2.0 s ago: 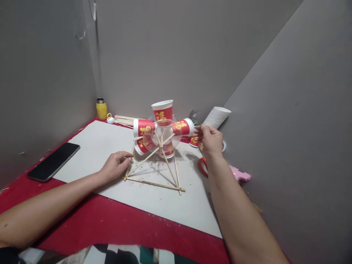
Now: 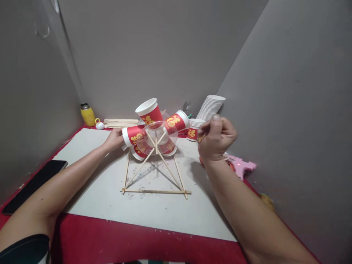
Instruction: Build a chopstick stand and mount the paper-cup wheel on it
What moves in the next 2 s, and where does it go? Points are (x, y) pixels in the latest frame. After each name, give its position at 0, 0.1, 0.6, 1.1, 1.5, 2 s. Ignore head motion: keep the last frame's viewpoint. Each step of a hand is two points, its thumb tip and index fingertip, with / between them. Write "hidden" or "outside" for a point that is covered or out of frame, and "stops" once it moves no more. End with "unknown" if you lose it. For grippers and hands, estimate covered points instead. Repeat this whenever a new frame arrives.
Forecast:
left hand: (136, 138)/(134, 133) (133, 133)/(131, 131) (132, 126)/(132, 125) (127, 119)/(130, 118) (140, 129)/(142, 123) (154, 133)/(160, 126)
right hand: (214, 114)/(202, 130) (192, 122)/(188, 137) (153, 161)/(159, 162) (158, 162)/(155, 163) (159, 162)/(156, 166) (159, 161)/(156, 166)

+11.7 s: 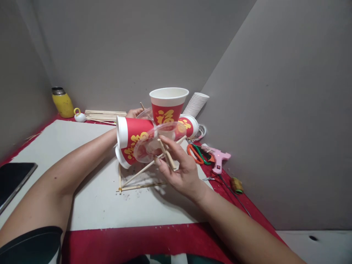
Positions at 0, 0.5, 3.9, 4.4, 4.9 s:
red paper-cup wheel: (158, 135) (157, 134) (160, 132) (162, 131) (164, 130)
wooden chopstick stand: (149, 170) (147, 169) (158, 169) (159, 170) (163, 170)
right hand: (158, 160)/(158, 137) (158, 160)/(157, 140) (167, 164)/(166, 151) (166, 162)/(163, 150) (166, 162)/(160, 148)

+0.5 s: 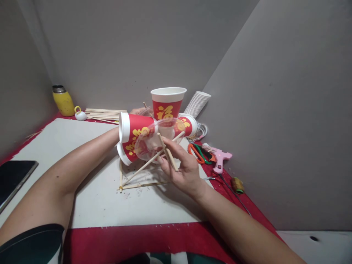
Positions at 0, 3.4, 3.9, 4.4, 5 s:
red paper-cup wheel: (158, 133) (161, 131) (163, 130) (166, 129) (169, 130)
wooden chopstick stand: (149, 168) (159, 168) (161, 169) (165, 169) (168, 175)
left hand: (154, 116)/(155, 117) (161, 120)/(157, 113) unknown
right hand: (160, 158)/(159, 138) (168, 162)/(168, 150) (168, 161)/(164, 149) (167, 161)/(162, 147) (166, 161)/(160, 145)

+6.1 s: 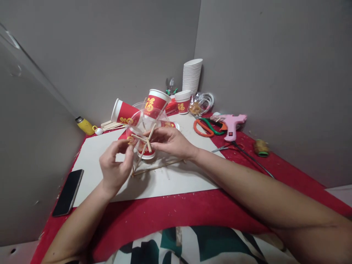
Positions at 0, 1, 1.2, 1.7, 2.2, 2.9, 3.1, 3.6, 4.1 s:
red paper-cup wheel: (144, 122) (143, 123) (144, 122) (146, 126) (148, 125) (147, 126) (145, 125) (143, 118) (147, 83)
wooden chopstick stand: (154, 155) (153, 153) (153, 154) (155, 151) (153, 152) (150, 155) (150, 155) (148, 156) (145, 154)
left hand: (132, 147)/(131, 142) (152, 150)/(149, 140) (151, 146)/(149, 140) (151, 146)/(151, 150) (149, 148)/(151, 151) stops
right hand: (149, 147)/(141, 139) (149, 148)/(142, 139) (150, 148)/(141, 136) (169, 112)/(166, 110) (145, 91)/(146, 94) (139, 111)/(135, 112) (137, 119)/(141, 116) (130, 112)/(143, 107) (140, 69)/(153, 66)

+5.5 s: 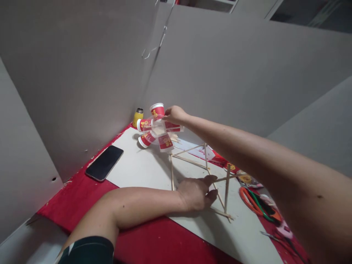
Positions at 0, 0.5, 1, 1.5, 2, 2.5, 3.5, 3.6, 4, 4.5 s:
wooden chopstick stand: (199, 180) (200, 177) (202, 177) (215, 175) (221, 176) (218, 176) (200, 177) (200, 176) (198, 177) (196, 178)
left hand: (219, 193)/(214, 177) (215, 193)/(215, 178) (212, 190)/(215, 178) (222, 186)/(222, 179) (241, 184)/(234, 177) (242, 194)/(240, 188) (196, 162)/(189, 162) (191, 159)/(185, 158) (179, 158)/(176, 152) (180, 157)/(179, 152)
right hand: (161, 120)/(163, 118) (172, 120)/(172, 119) (179, 122)/(178, 120) (259, 137)/(257, 141) (219, 148)/(216, 145) (200, 145)/(199, 144) (213, 168)/(207, 164) (213, 167)/(207, 166) (213, 168)/(208, 169) (211, 170)/(207, 171)

